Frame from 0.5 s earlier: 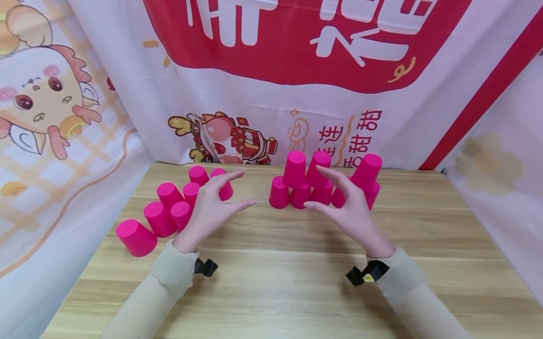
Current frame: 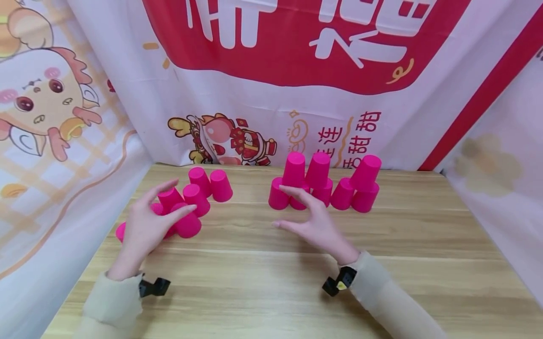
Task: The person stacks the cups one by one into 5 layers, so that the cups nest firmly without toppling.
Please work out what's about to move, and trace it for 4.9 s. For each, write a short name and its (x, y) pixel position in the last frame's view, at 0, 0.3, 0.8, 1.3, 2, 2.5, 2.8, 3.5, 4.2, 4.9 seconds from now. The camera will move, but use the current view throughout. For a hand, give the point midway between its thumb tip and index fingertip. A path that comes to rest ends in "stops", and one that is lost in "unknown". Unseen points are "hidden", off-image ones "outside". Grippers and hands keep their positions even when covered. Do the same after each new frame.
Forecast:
pink plastic cup: (122, 233) (122, 233) (122, 233) (144, 242) (145, 239) (147, 233) (145, 235) (152, 235) (180, 230) (223, 225)
pink plastic cup: (187, 222) (187, 222) (187, 222) (187, 222) (185, 223) (192, 225) (202, 225) (225, 224) (259, 215) (306, 209)
left hand: (181, 191) (154, 197) (137, 214) (138, 225) (139, 226) (141, 222) (140, 223) (145, 220) (178, 215) (218, 214)
right hand: (272, 203) (249, 214) (208, 223) (184, 221) (174, 213) (181, 214) (192, 214) (216, 209) (255, 203) (308, 197)

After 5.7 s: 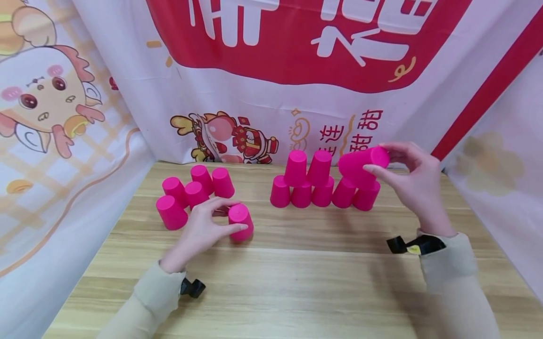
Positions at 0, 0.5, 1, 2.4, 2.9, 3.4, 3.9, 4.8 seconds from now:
pink plastic cup: (240, 222) (244, 221) (247, 215) (286, 155) (305, 135) (313, 138) stops
pink plastic cup: (361, 164) (360, 134) (347, 156) (343, 167) stops
left hand: (239, 213) (243, 211) (247, 204) (282, 145) (300, 124) (314, 125) (310, 123) (261, 148)
right hand: (370, 153) (365, 122) (346, 143) (339, 156) (339, 156) (339, 157) (340, 156) (336, 153)

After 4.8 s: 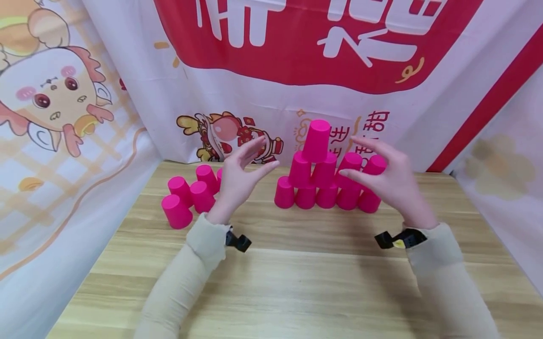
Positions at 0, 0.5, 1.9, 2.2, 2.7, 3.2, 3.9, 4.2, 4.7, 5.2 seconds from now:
pink plastic cup: (202, 197) (202, 197) (202, 197) (200, 195) (200, 201) (206, 203) (233, 199) (251, 200) (277, 195) (308, 188)
left hand: (266, 148) (223, 177) (172, 198) stops
right hand: (341, 154) (289, 201) (199, 194) (191, 190) (192, 192) (199, 194) (227, 192) (245, 193) (272, 188) (306, 179)

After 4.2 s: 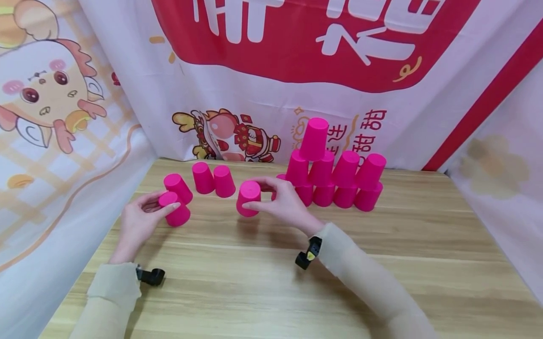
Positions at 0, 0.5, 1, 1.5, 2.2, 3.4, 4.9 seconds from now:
pink plastic cup: (174, 209) (174, 209) (175, 209) (174, 209) (174, 208) (212, 209) (322, 204)
pink plastic cup: (249, 199) (275, 194) (306, 187) (344, 176) (379, 146) (370, 142) (370, 142)
left hand: (167, 198) (168, 197) (168, 197) (167, 197) (167, 198) (208, 199) (315, 197)
right hand: (242, 192) (270, 187) (304, 178) (343, 165) (380, 135) (370, 129) (371, 132)

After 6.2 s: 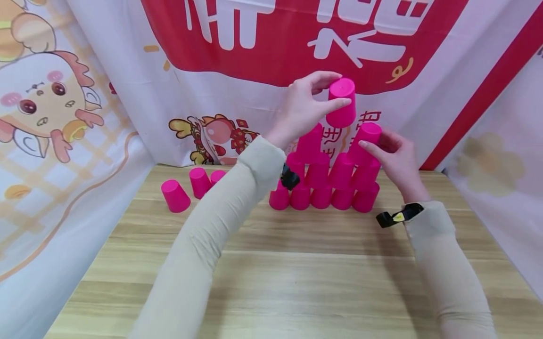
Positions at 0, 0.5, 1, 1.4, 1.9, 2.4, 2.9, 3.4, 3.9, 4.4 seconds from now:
pink plastic cup: (341, 103) (338, 132) (337, 140) stops
left hand: (340, 90) (338, 119) (339, 126) (339, 126) (325, 110) (286, 133) (263, 176) (228, 186) (200, 176) (196, 171)
right hand: (363, 134) (363, 135) (363, 136) (363, 137) (372, 131) (381, 126) (329, 170) (282, 207) (256, 223) (236, 202)

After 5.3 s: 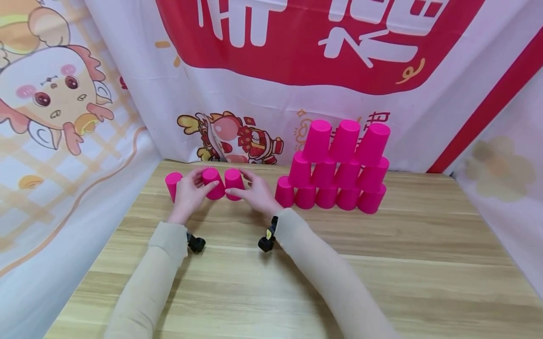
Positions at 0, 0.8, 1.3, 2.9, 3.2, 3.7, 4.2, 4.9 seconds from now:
pink plastic cup: (234, 185) (234, 192) (239, 200) (288, 206) (301, 209) (323, 211) (351, 199) (397, 158)
right hand: (230, 178) (226, 184) (230, 191) (284, 197) (299, 200) (322, 201) (353, 188) (405, 149)

